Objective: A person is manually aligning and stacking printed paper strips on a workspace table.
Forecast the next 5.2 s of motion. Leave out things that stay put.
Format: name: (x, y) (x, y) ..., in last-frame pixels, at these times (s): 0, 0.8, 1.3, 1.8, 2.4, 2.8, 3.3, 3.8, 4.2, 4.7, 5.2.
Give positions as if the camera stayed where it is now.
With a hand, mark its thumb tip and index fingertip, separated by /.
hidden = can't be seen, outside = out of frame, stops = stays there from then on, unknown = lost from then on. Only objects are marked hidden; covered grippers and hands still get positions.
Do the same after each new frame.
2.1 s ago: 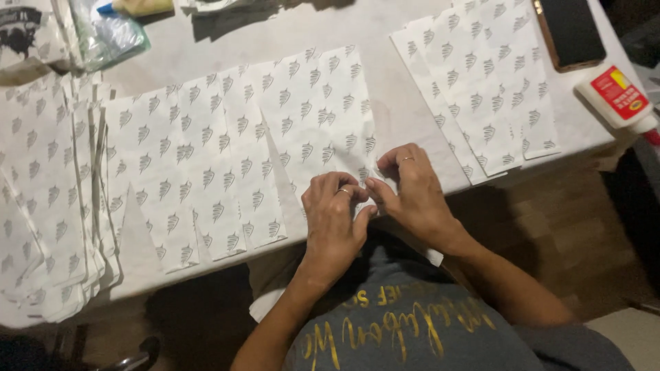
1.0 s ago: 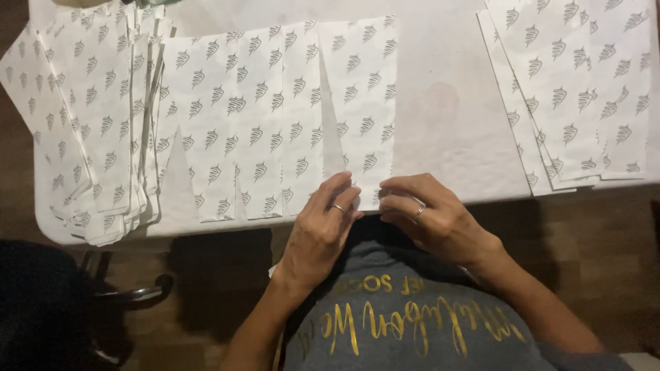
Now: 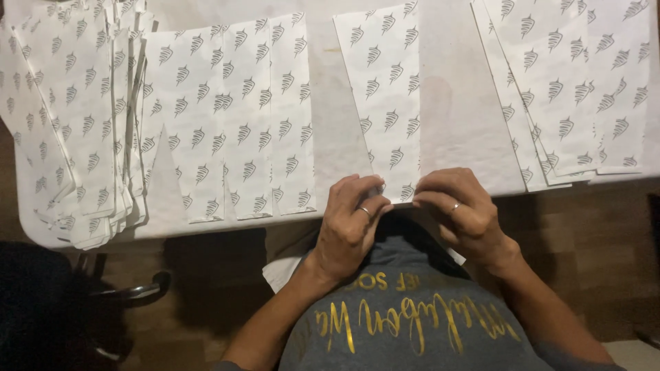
printed white paper strip: (386, 98) (386, 99) (386, 100) (384, 104) (391, 100) (375, 113) (381, 101) (511, 95) (511, 95) hidden hidden
left hand: (394, 204)/(385, 202) (389, 201)/(379, 196) (400, 194)/(379, 185) (384, 194)/(377, 182) (384, 194)/(381, 180) (387, 200)/(386, 184) (355, 181)/(345, 170) (301, 163)/(301, 140) (272, 162)/(268, 148) (274, 221)/(274, 210) (270, 220)/(263, 213)
right hand: (421, 199)/(416, 200) (400, 188)/(408, 181) (415, 188)/(418, 179) (420, 184)/(427, 162) (416, 163)/(435, 143) (414, 166)/(421, 142) (440, 140)/(453, 114) unknown

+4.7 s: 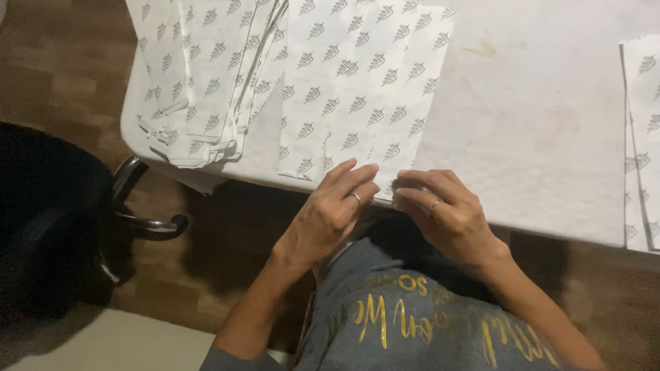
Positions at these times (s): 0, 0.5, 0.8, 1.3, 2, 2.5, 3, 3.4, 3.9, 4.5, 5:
printed white paper strip: (405, 101) (403, 100) (402, 99) (414, 103) stops
left hand: (374, 197)/(380, 187) (375, 195)/(369, 186) (373, 193)/(367, 188) (390, 197)/(387, 194) (397, 191)/(389, 192) (393, 187)/(389, 180) (402, 186)/(391, 174) (388, 184)/(393, 177) (328, 189)/(329, 178) (323, 181)/(322, 170) (321, 183)/(322, 177)
right hand: (397, 196)/(396, 194) (399, 195)/(398, 196) (395, 194)/(396, 196) (417, 200)/(413, 204) (418, 193)/(424, 198) (407, 190)/(419, 189) (419, 201)/(417, 193) (419, 201)/(415, 194) (359, 193)/(354, 179) (350, 185)/(349, 179) (349, 181)/(347, 185)

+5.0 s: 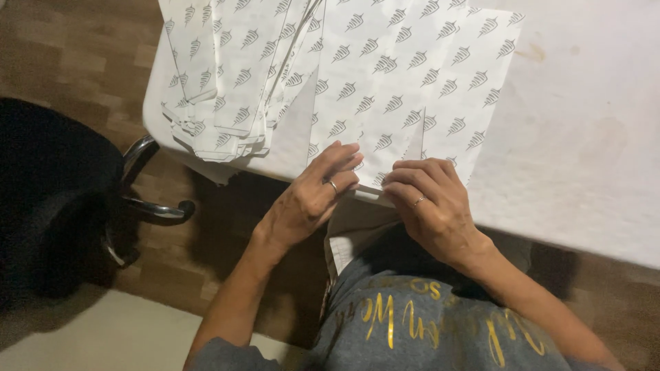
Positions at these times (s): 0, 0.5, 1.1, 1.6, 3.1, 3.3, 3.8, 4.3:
printed white paper strip: (395, 93) (395, 95) (408, 96) (408, 97) (404, 100) stops
left hand: (357, 186)/(359, 180) (362, 193)/(363, 190) (367, 186)/(362, 188) (369, 185)/(360, 182) (357, 181)/(358, 173) (320, 181)/(316, 168) (307, 173)/(309, 149) (309, 177)/(307, 173)
right hand: (388, 187)/(385, 190) (392, 191)/(393, 199) (388, 193)/(395, 198) (385, 190)/(393, 192) (401, 206)/(388, 190) (387, 196)/(372, 177) (338, 175)/(336, 171) (334, 176)/(334, 181)

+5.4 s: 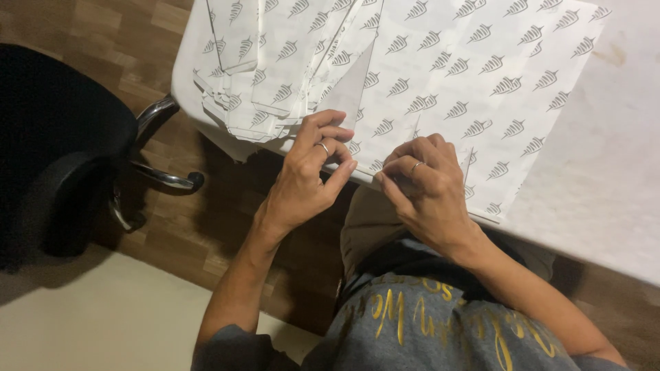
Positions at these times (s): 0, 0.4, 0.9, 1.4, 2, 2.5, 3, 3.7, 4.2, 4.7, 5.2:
printed white paper strip: (522, 106) (522, 106) (522, 106) (522, 106) (522, 106) (522, 109) (502, 113) hidden hidden hidden hidden
printed white paper strip: (460, 93) (460, 93) (460, 93) (460, 93) (460, 93) (460, 93) (481, 98) hidden hidden hidden hidden
printed white paper strip: (398, 78) (397, 79) (394, 78) (399, 76) (432, 69) (414, 74) (500, 74) hidden hidden hidden hidden
bunch of printed paper strips: hidden hidden hidden hidden hidden hidden hidden (474, 104) (467, 105) (475, 102) (582, 107)
left hand: (355, 160)/(345, 163) (356, 161)/(346, 155) (372, 167)/(345, 134) (348, 154)/(334, 135) (357, 156)/(343, 135) (414, 122)/(397, 74) (484, 126)/(470, 74) (506, 145)/(468, 63) (515, 151)/(469, 59) (535, 135)/(467, 75) (532, 143)/(499, 87)
right hand: (378, 169)/(386, 176) (368, 165)/(380, 168) (386, 168)/(385, 168) (367, 162)/(380, 158) (373, 167)/(393, 157) (496, 155)/(542, 119) (508, 132)/(574, 87) (521, 125)/(583, 72) (517, 130)/(564, 78) (508, 112)/(553, 80) (620, 145)/outside

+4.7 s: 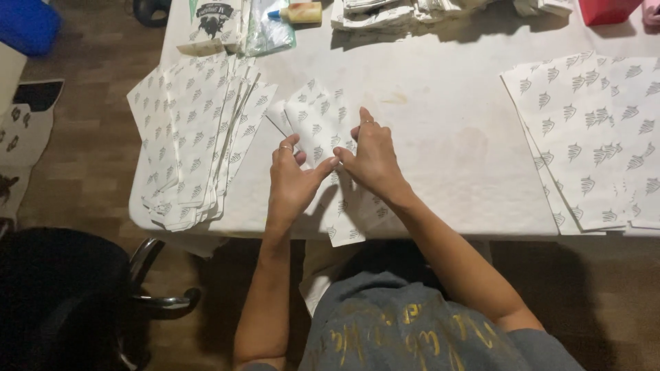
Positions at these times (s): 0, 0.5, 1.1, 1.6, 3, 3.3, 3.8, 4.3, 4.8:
bunch of printed paper strips: (328, 153) (388, 132) (588, 136) (588, 136) hidden hidden hidden hidden hidden
stack of printed paper strips: (590, 142) (590, 142) (590, 142) (590, 142) (566, 130) (487, 105) (445, 118) (454, 120) (452, 157)
left hand: (339, 160)/(295, 140) (342, 165)/(315, 140) (443, 236)/(442, 216) (415, 227)/(418, 228) (588, 138)/(537, 112) (525, 126)/(516, 119) (445, 127)/(432, 121) (401, 132)/(378, 104) (405, 155)/(388, 112)
right hand: (337, 152)/(358, 125) (398, 148)/(428, 91) (478, 220)/(482, 213) (540, 238)/(526, 230) (571, 142)/(613, 97) (542, 138)/(568, 75) (548, 145)/(559, 130) (518, 157)/(547, 142) (567, 157)/(578, 133)

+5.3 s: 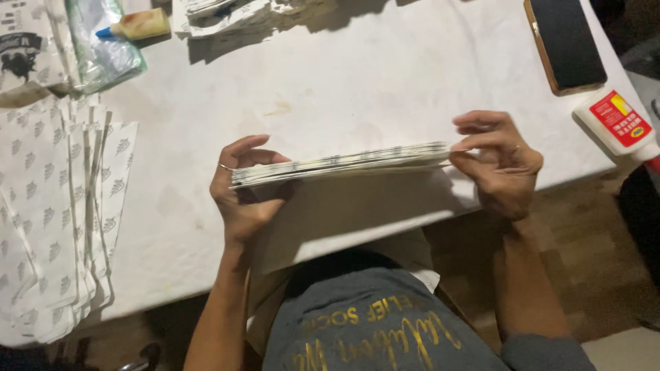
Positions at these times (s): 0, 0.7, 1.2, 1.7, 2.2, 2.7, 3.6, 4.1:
stack of printed paper strips: (340, 167) (348, 160) (347, 157) (348, 157) (350, 172) outside outside outside
left hand: (293, 183)/(263, 141) (299, 181)/(266, 136) (299, 182)/(268, 139) (304, 179)/(269, 141) (298, 185)/(275, 149) (396, 355)/(344, 268) outside (385, 278)/(347, 290)
right hand: (452, 153)/(461, 148) (469, 138)/(475, 137) (459, 150)/(475, 128) (476, 151)/(460, 120) (436, 175)/(433, 162) (462, 303)/(500, 275) outside/(374, 344) (385, 284)/(375, 277)

